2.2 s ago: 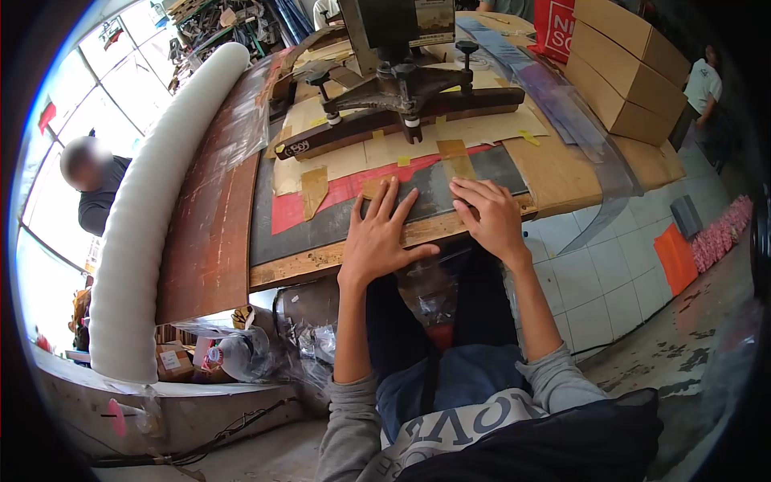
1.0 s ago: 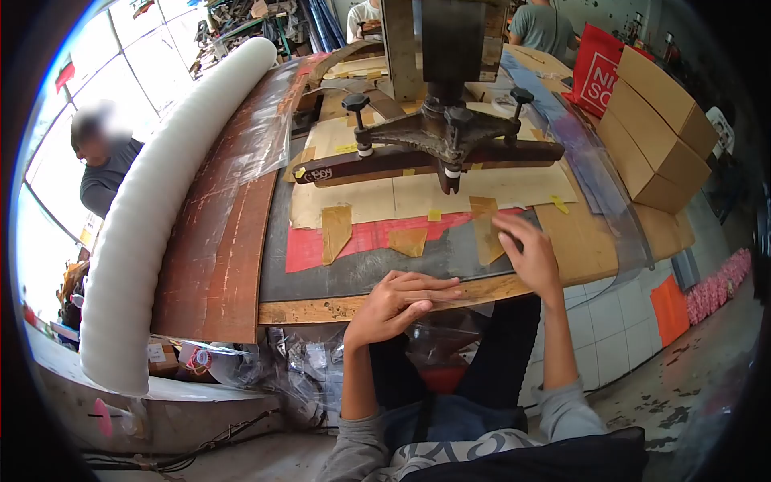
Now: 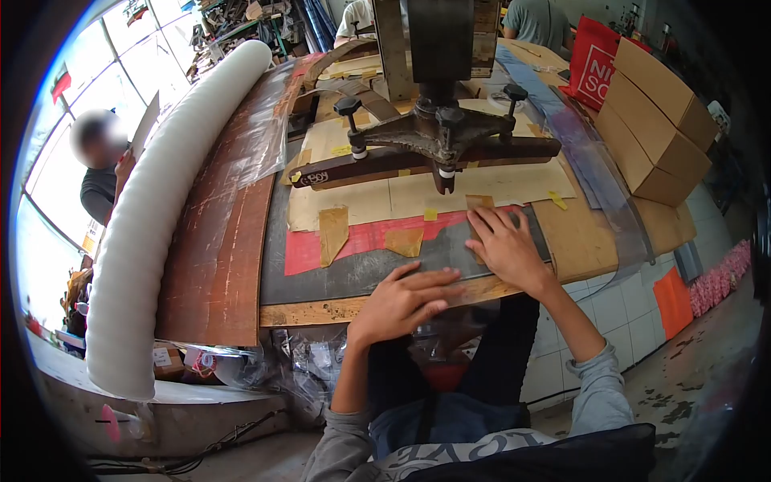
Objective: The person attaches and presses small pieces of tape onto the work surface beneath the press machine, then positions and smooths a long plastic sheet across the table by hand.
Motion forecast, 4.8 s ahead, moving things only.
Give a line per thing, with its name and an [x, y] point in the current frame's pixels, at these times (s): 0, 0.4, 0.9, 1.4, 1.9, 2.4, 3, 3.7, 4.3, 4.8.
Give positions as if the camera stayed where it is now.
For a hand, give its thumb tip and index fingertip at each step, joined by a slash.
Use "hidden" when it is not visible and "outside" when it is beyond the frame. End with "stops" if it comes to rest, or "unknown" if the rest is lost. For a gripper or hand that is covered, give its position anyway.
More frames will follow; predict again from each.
clear plastic sheet: [458, 255] [459, 254] [458, 254] [460, 251] [459, 251] [459, 249] [459, 251] [464, 251] [478, 256] [480, 237]
left hand: [446, 307]/[462, 289] [452, 283]/[454, 254] [458, 292]/[454, 252] [455, 283]/[452, 249] [445, 270]/[442, 247] [446, 271]/[447, 241] [444, 273]/[443, 247] [451, 298]/[455, 289] [434, 247]/[431, 207] [440, 195]/[444, 184]
right hand: [471, 242]/[474, 215] [466, 205]/[464, 184] [463, 202]/[462, 184] [465, 210]/[468, 194] [459, 222]/[466, 201] [463, 214]/[466, 195] [462, 217]/[466, 199] [473, 205]/[478, 190] [494, 205]/[496, 203] [504, 195]/[498, 196]

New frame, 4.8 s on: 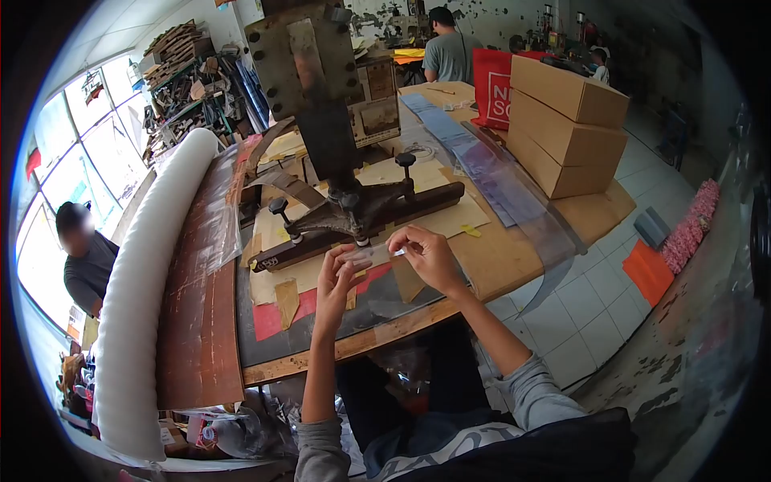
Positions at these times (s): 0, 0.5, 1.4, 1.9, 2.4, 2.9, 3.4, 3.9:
clear plastic sheet: [390, 283] [380, 273] [376, 283] [371, 283] [369, 282] [368, 278] [362, 278] [366, 273]
left hand: [351, 260]/[354, 250] [350, 248]/[352, 245] [356, 257]/[354, 249] [354, 263]/[355, 255] [351, 269]/[351, 256] [340, 262]/[345, 257] [332, 272]/[333, 262] [335, 259]/[334, 246]
right hand: [403, 246]/[396, 249] [398, 244]/[384, 242] [380, 244]/[376, 245] [381, 243]/[379, 244] [383, 239]/[378, 240] [379, 235]/[375, 233] [389, 237]/[385, 240] [389, 225]/[388, 230]

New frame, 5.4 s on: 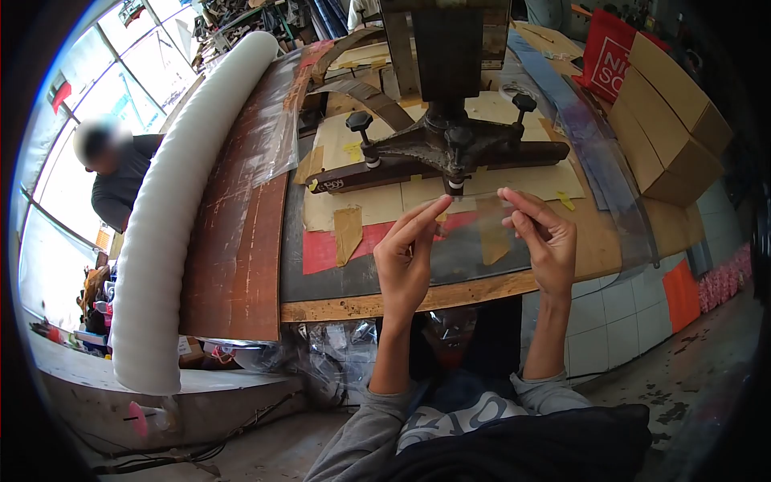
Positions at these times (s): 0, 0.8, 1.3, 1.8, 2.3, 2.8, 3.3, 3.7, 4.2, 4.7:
clear plastic sheet: [472, 235] [464, 251] stops
left hand: [433, 221]/[442, 195] [449, 229]/[447, 207] [442, 217]/[439, 196] [438, 208]/[438, 192] [439, 210]/[435, 191] [438, 215]/[426, 189] stops
right hand: [515, 211]/[507, 190] [479, 192]/[471, 181] [467, 207]/[471, 187] [472, 198]/[473, 188] [475, 198]/[476, 191] [472, 201]/[477, 191] [468, 211]/[478, 191] stops

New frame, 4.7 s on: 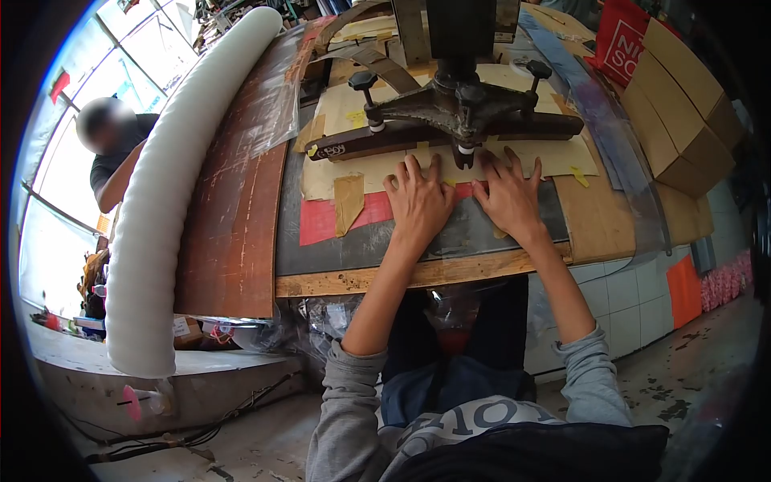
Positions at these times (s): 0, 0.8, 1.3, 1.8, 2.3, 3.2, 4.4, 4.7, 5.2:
left hand: [443, 185]/[436, 155] [439, 175]/[433, 152] [448, 183]/[438, 166] [449, 182]/[437, 164] [442, 188]/[430, 168] [297, 98]/[289, 87] [448, 234]/[444, 202] [448, 235]/[443, 201] [452, 265]/[443, 219]
right hand: [477, 182]/[486, 157] [482, 175]/[487, 160] [478, 179]/[484, 159] [479, 178]/[484, 157] [482, 175]/[483, 157] [485, 177]/[483, 157] [490, 208]/[492, 189] [495, 215]/[497, 199] [495, 217]/[496, 198]

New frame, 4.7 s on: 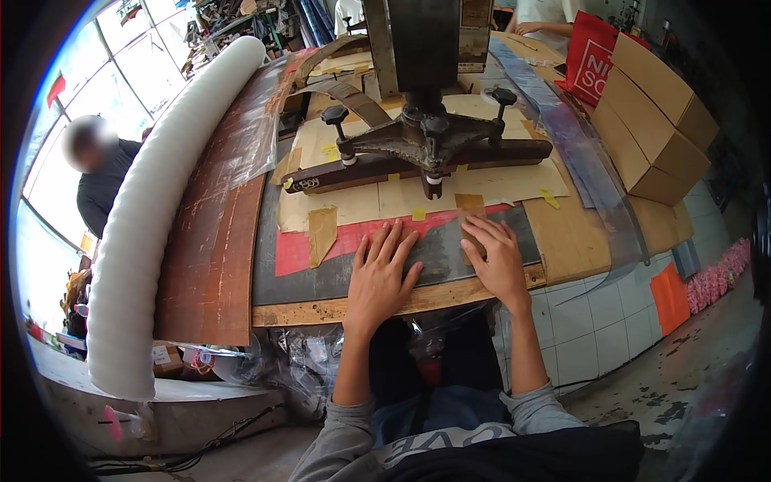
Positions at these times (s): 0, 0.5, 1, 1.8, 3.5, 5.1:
clear plastic sheet: [443, 247] [441, 251] [438, 260] stops
left hand: [418, 264]/[413, 231] [423, 293]/[413, 249] [405, 315]/[421, 262] stops
right hand: [465, 243]/[467, 226] [465, 244]/[466, 225] [468, 248]/[470, 232] [474, 250]/[474, 239] [475, 253]/[474, 241] unknown

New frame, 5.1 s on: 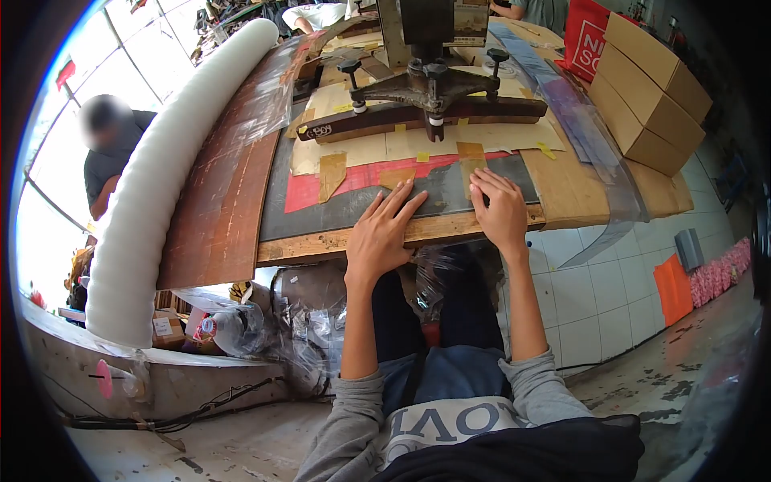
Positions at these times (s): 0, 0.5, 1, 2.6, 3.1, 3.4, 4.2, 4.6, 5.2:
clear plastic sheet: [443, 195] [443, 195] [443, 195] [442, 195] [442, 195] [443, 195] [442, 193] [441, 192] [446, 223]

